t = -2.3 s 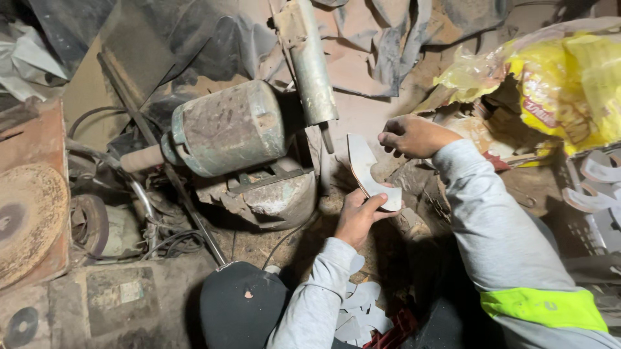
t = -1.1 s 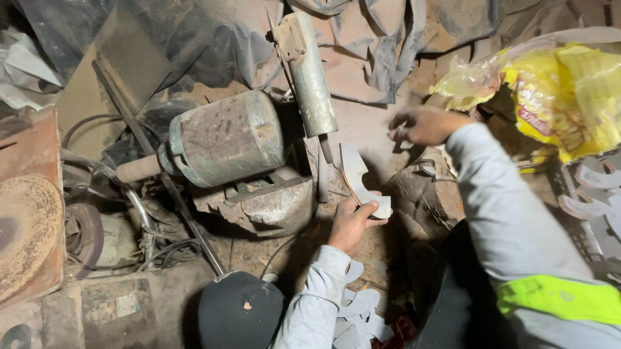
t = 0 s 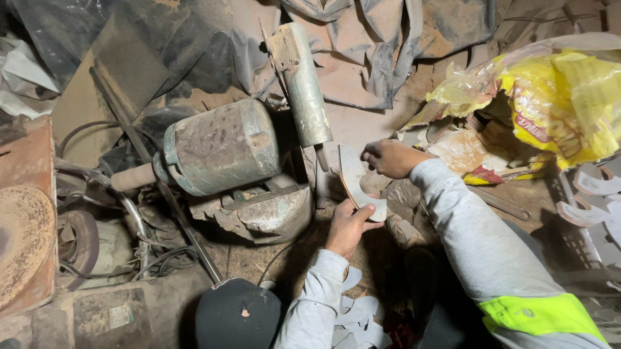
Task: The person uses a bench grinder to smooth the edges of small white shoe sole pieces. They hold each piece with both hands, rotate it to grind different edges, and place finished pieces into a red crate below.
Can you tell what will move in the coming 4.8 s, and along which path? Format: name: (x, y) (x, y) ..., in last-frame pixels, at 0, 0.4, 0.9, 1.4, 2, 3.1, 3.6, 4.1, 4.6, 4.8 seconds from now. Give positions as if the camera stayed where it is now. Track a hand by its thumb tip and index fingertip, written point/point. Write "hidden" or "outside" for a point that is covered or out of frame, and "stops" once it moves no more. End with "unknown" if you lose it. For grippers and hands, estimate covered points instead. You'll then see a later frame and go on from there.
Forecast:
left hand: (371, 206)/(376, 196) (372, 200)/(378, 193) (367, 193)/(374, 190) (366, 192)/(375, 190) (369, 196)/(377, 192) (373, 212)/(377, 204) (362, 187)/(371, 183) (371, 203)/(378, 199) (370, 209)/(374, 199) (367, 196)/(374, 190)
right hand: (365, 156)/(366, 158) (346, 149)/(349, 157) (336, 149)/(347, 155) (335, 148)/(345, 153) (338, 154)/(344, 151) (346, 167)/(351, 167) (331, 144)/(338, 141) (335, 158)/(341, 151) (344, 162)/(350, 163) (337, 152)/(346, 155)

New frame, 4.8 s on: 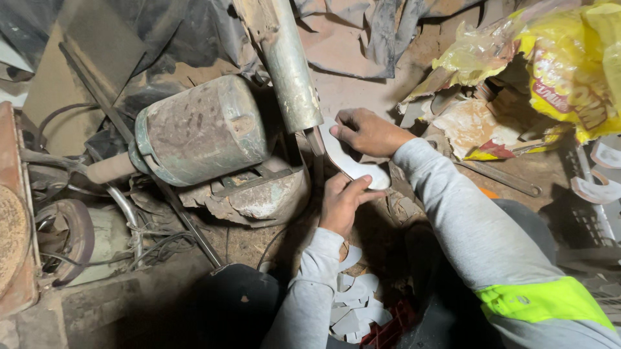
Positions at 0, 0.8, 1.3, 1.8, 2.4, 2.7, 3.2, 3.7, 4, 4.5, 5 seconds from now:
curved white layered shoe sole piece: (344, 162) (349, 172) (357, 182) (357, 184) (368, 195) (356, 173) (343, 141) (341, 138) (339, 137) (334, 142) (331, 130)
left hand: (366, 178)/(373, 171) (372, 192)/(374, 188) (362, 194)/(361, 200) (359, 191)/(353, 180) (362, 181)/(371, 179) (375, 176)/(383, 177) (381, 141)/(379, 130) (380, 141)/(385, 133) (375, 153)/(375, 143) (366, 164)/(366, 164) (349, 156)/(350, 155)
right hand: (332, 130)/(343, 133) (340, 146)/(344, 139) (364, 170)/(353, 143) (380, 186)/(382, 172) (371, 174)/(373, 170) (353, 162)/(363, 162) (341, 131)/(345, 131) (338, 124)/(345, 126) (338, 124)/(345, 124) (335, 128)/(345, 122) (330, 113)/(339, 109)

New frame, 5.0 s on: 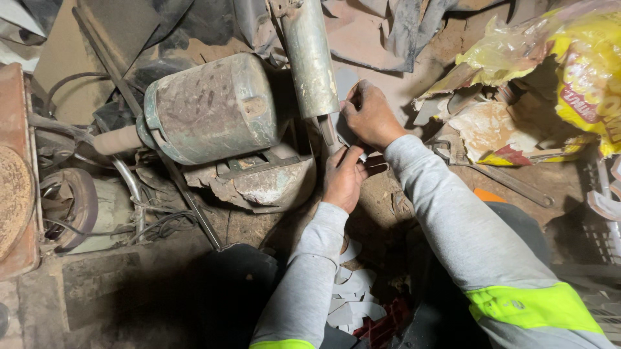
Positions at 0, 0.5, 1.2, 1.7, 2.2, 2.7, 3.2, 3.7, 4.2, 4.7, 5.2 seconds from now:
curved white layered shoe sole piece: (343, 121) (347, 132) (368, 138) (348, 136) (345, 124) (348, 139) (377, 165) (371, 155) (353, 135) (353, 137) (346, 128)
left hand: (359, 150)/(360, 149) (388, 162)/(390, 167) (371, 171)/(366, 176) (374, 156)/(384, 160) (363, 143)/(373, 147) (379, 159)/(387, 163) (414, 170)/(415, 170) (385, 177)/(384, 187) (401, 160)/(405, 152) (392, 155)/(399, 154) (367, 150)/(371, 148)
right hand: (344, 104)/(353, 100) (349, 125)/(359, 121) (372, 136)/(369, 144) (343, 122)/(358, 130) (339, 109)/(355, 117) (343, 128)/(359, 133) (387, 170)/(387, 172) (380, 159)/(374, 163) (352, 132)/(368, 132) (349, 124)/(364, 125) (343, 105)/(353, 110)

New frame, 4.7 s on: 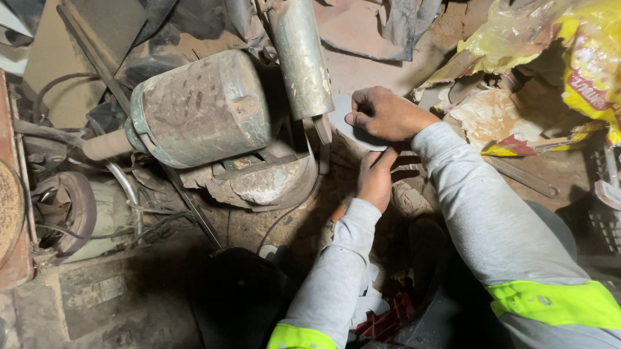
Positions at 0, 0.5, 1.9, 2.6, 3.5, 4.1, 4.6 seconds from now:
curved white layered shoe sole piece: (351, 132) (344, 123) (362, 167) (361, 171) (368, 164) (392, 133) (389, 161)
left hand: (392, 150)/(399, 147) (366, 145)/(370, 143) (343, 197)/(348, 194) (344, 181)/(354, 198) (375, 202)/(353, 166) (383, 193)/(385, 185) (358, 199)/(356, 203)
right hand: (346, 119)/(362, 119) (340, 99)/(351, 104) (385, 167)/(374, 167) (378, 161)/(370, 147) (372, 135)/(382, 120) (395, 100)/(399, 107) (460, 117)/(440, 112)

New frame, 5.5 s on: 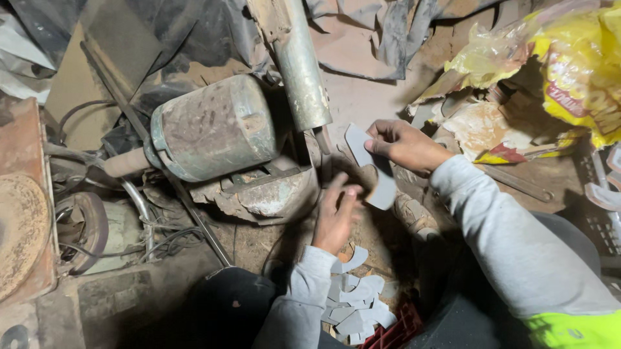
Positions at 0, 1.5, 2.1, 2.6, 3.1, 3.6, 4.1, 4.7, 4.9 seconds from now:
curved white layered shoe sole piece: (380, 166) (351, 170) (354, 156) (352, 152) (373, 157) (371, 169) (388, 176) (369, 173) (366, 170)
left hand: (352, 190)/(345, 171) (349, 207)/(341, 207) (348, 185)/(357, 188) (344, 181)/(354, 182) (383, 184)/(388, 183) (411, 190)/(412, 192) (380, 212)/(384, 203) (348, 204)/(350, 192) (345, 198)/(343, 186)
right hand: (366, 146)/(371, 150) (358, 159)/(358, 155) (340, 128)/(361, 134) (338, 124)/(358, 132) (343, 132)/(354, 137) (355, 159)/(365, 159) (380, 153)/(385, 146) (388, 159)/(386, 159) (393, 157)/(384, 159)

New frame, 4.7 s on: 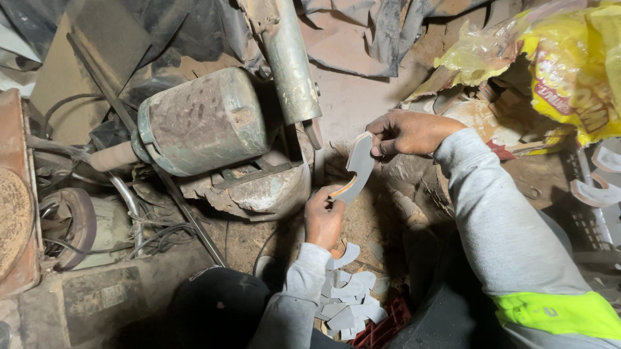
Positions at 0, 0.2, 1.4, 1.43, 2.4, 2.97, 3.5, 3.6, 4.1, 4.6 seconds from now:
curved white layered shoe sole piece: (360, 169) (357, 166) (338, 185) (341, 184) (333, 138) (329, 142) (334, 136) (333, 138) (328, 143) (342, 151)
left hand: (340, 200)/(342, 188) (337, 194)/(335, 182) (310, 178)/(321, 175) (312, 177)/(325, 173) (339, 167)/(332, 152) (335, 160)/(335, 154) (341, 164)/(336, 150) (339, 161)/(338, 150) (335, 156)/(338, 151) (342, 185)/(326, 161)
right hand: (379, 155)/(377, 155) (384, 153)/(375, 155) (358, 205)/(350, 185) (357, 204)/(350, 182) (341, 147)/(338, 130) (335, 139)/(332, 125) (342, 145)/(340, 131) (340, 141)/(338, 128) (333, 135)/(333, 125) (345, 166)/(337, 141)

